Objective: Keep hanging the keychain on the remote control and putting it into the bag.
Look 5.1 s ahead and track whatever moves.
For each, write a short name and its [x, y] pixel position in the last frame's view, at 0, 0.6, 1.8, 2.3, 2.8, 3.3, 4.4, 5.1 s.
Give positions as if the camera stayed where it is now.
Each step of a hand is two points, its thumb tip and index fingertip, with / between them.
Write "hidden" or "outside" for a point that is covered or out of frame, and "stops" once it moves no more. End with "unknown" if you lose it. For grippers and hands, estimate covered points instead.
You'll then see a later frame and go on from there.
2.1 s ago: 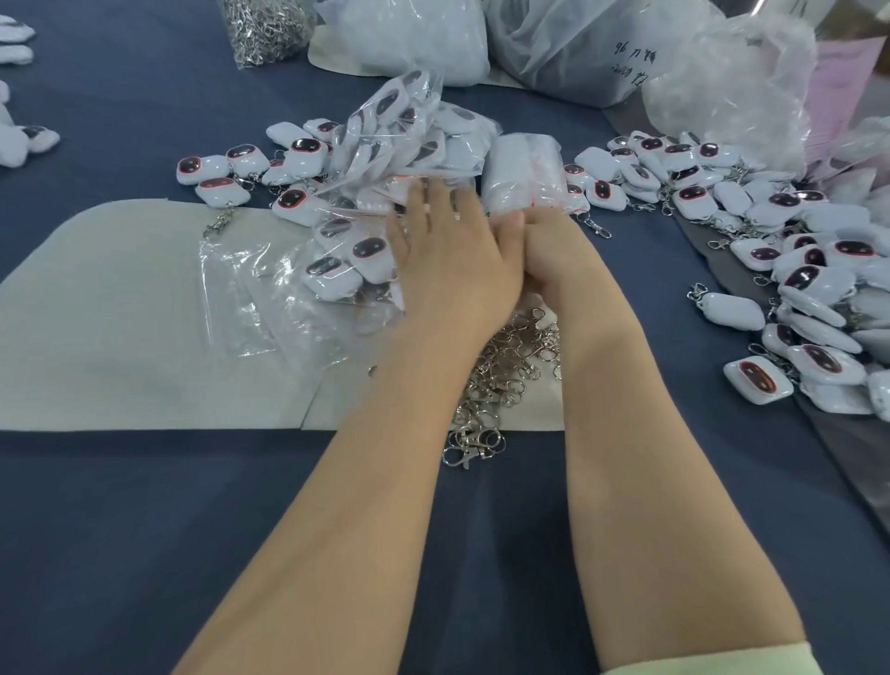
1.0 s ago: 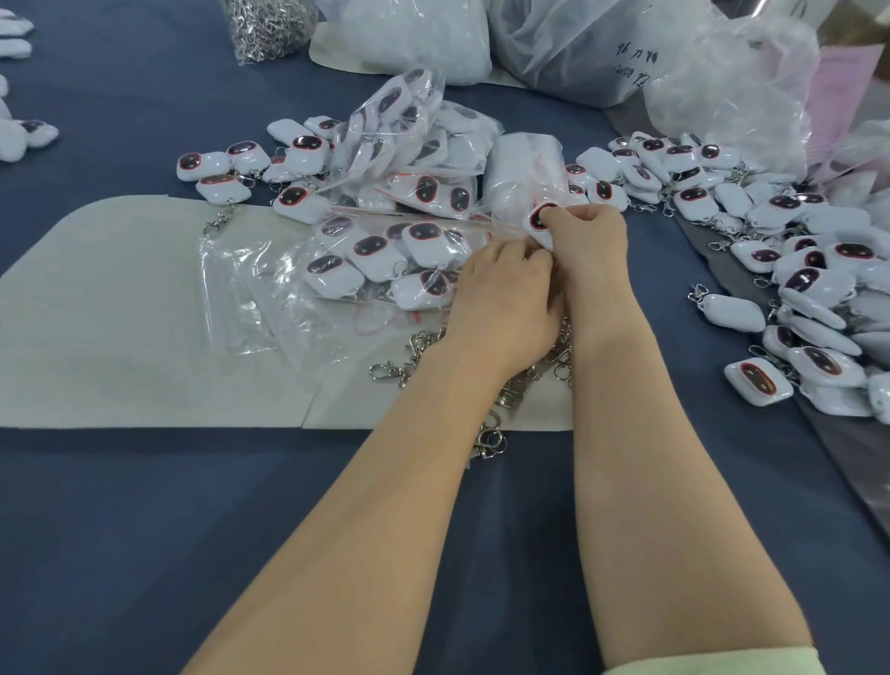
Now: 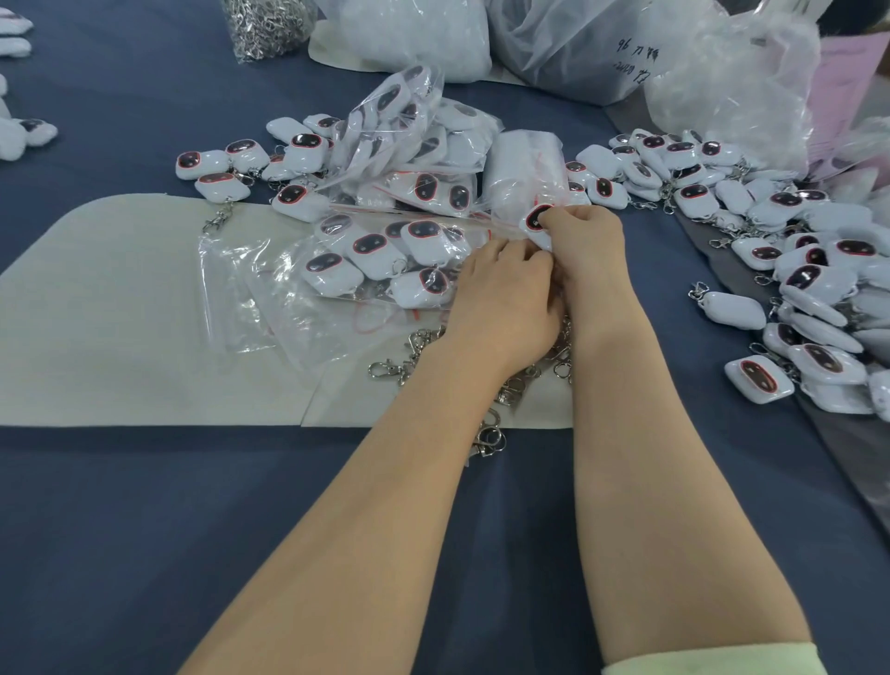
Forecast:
white remote control with keychain: [541, 224] [543, 223] [538, 204] [475, 197] hidden hidden hidden hidden
white remote control with keychain: [733, 310] [733, 310] [733, 310] [733, 310] [733, 310] [731, 312] [596, 185] [481, 187]
clear red-striped zip bag of remotes: [392, 259] [392, 259] [392, 259] [353, 252] [352, 250] [366, 254] stops
left hand: [552, 284]/[540, 262] [550, 285]/[541, 263] [520, 246]/[504, 219] [441, 190]/[441, 208] [471, 189]/[458, 198] [490, 221]/[466, 219] [513, 193]/[492, 182] [478, 189]/[475, 191]
right hand: [532, 221]/[538, 228] [530, 225]/[545, 227] [533, 189]/[534, 186] [478, 187]/[497, 200] [509, 212]/[484, 221] [632, 247]/[651, 232] [604, 160]/[589, 154] [492, 201]/[483, 190]

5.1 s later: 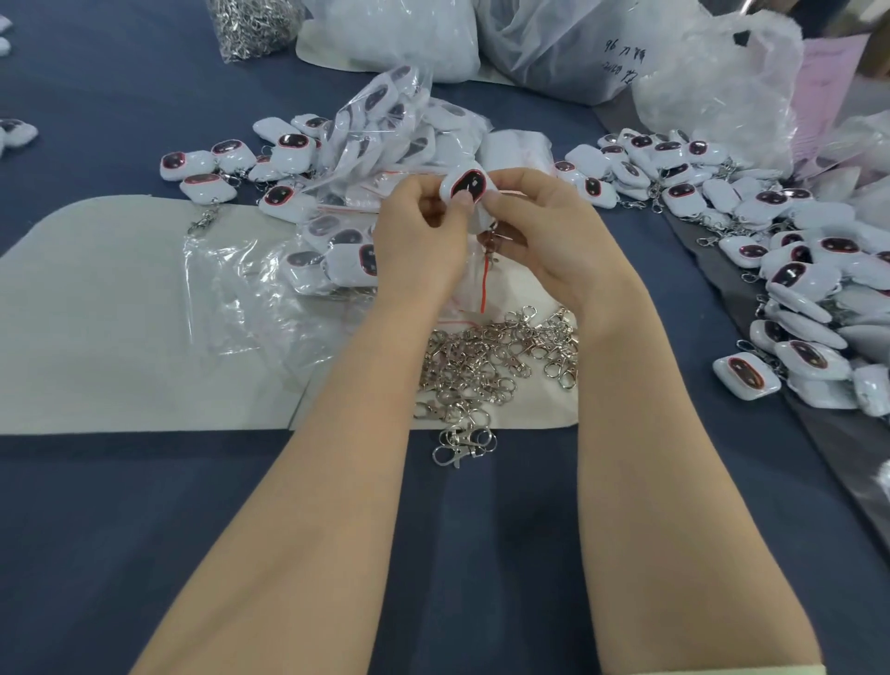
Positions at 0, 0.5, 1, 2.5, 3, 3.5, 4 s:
white remote control with keychain: [467, 187] [483, 186] [508, 186] hidden hidden hidden hidden
white remote control with keychain: [747, 376] [747, 376] [747, 376] [747, 376] [680, 305] [621, 242] [507, 220]
clear red-striped zip bag of remotes: [355, 256] [358, 255] [358, 255] [387, 258] stops
left hand: [466, 189]/[463, 191] [468, 195]/[484, 181] [481, 188]/[457, 179] unknown
right hand: [481, 201]/[471, 189] [487, 190]/[475, 189] [499, 199]/[503, 192] [591, 108]/[579, 107] [605, 95]/[588, 95] [610, 129]/[590, 160] [491, 208]/[481, 213]

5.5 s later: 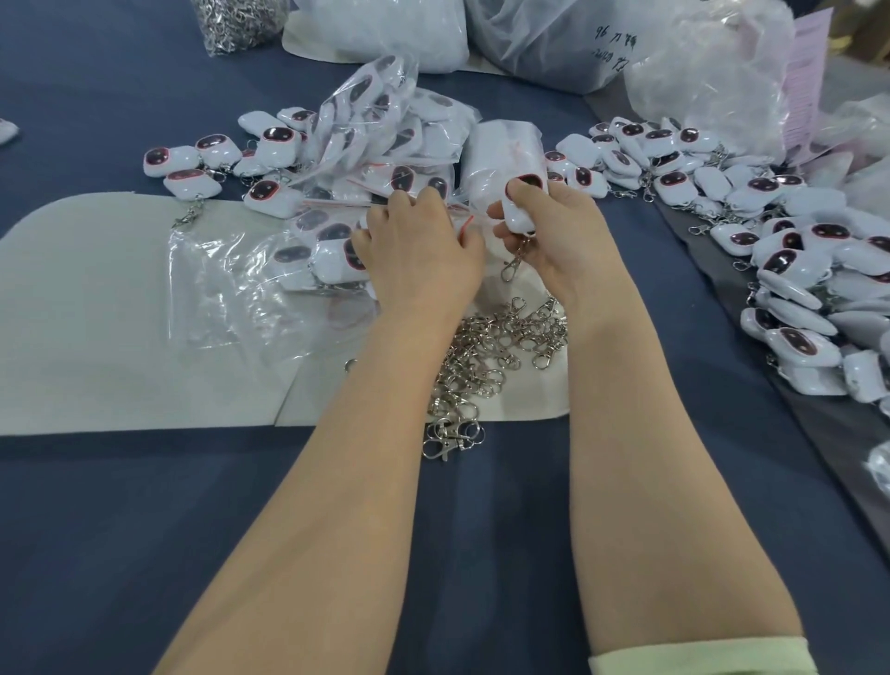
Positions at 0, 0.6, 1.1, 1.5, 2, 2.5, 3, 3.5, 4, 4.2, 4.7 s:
white remote control with keychain: [521, 203] [510, 195] [517, 174] [510, 173] [512, 153] hidden hidden hidden hidden hidden hidden
clear red-striped zip bag of remotes: [341, 250] [339, 251] [336, 250] [338, 251] [329, 250] [315, 247] [443, 137] [463, 174] [438, 171] [427, 165] [452, 176]
left hand: [466, 218]/[435, 214] [466, 219]/[436, 215] [455, 200]/[439, 206] [457, 206]/[440, 214] [436, 188]/[433, 195] [415, 154]/[410, 160] [402, 3]/[417, 41] [478, 149]/[471, 134] [406, 67]/[405, 100] [384, 57]/[387, 77] [429, 59]/[440, 44]
right hand: [511, 190]/[502, 200] [511, 176]/[493, 187] [508, 175]/[509, 174] [500, 195]/[494, 175] [494, 164]/[507, 162] [447, 190]/[449, 184] [478, 76]/[446, 103] [534, 54]/[492, 52] [456, 177]/[464, 109] [484, 129]/[493, 151] [459, 65]/[458, 50]

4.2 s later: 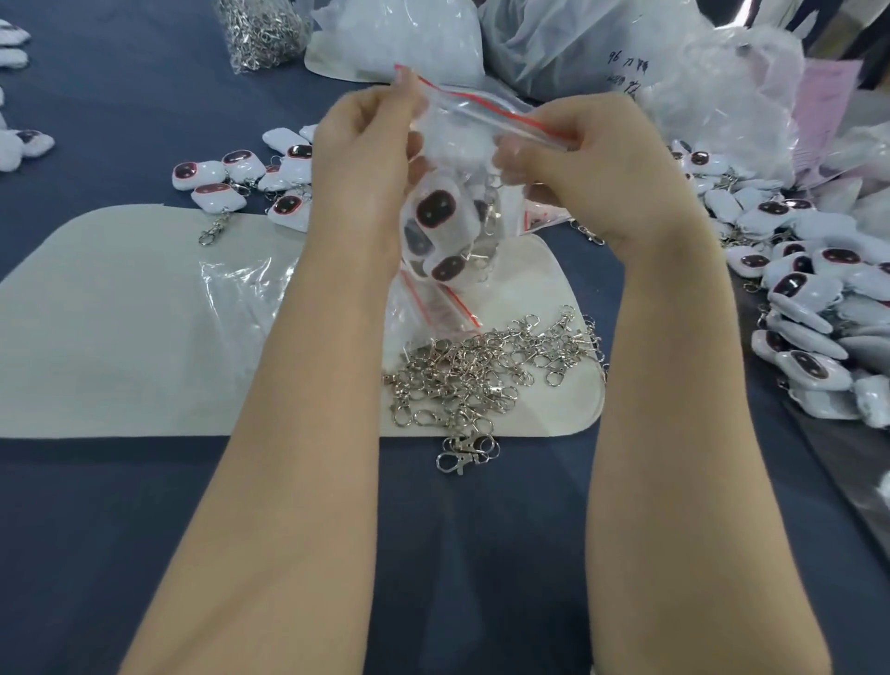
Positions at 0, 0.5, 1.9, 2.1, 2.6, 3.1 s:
clear red-striped zip bag of remotes: [455, 191] [480, 203] [477, 203] [482, 206] [484, 201] [535, 183]
left hand: [413, 86]/[415, 105] [457, 90]/[468, 77] [453, 98]/[459, 103] [452, 99]/[459, 103] [427, 100]/[430, 108] [491, 96]/[507, 112]
right hand: [505, 154]/[513, 175] [485, 96]/[483, 80] [475, 99]/[478, 100] [471, 106]/[474, 107] [562, 143]/[557, 157] [573, 128]/[493, 225]

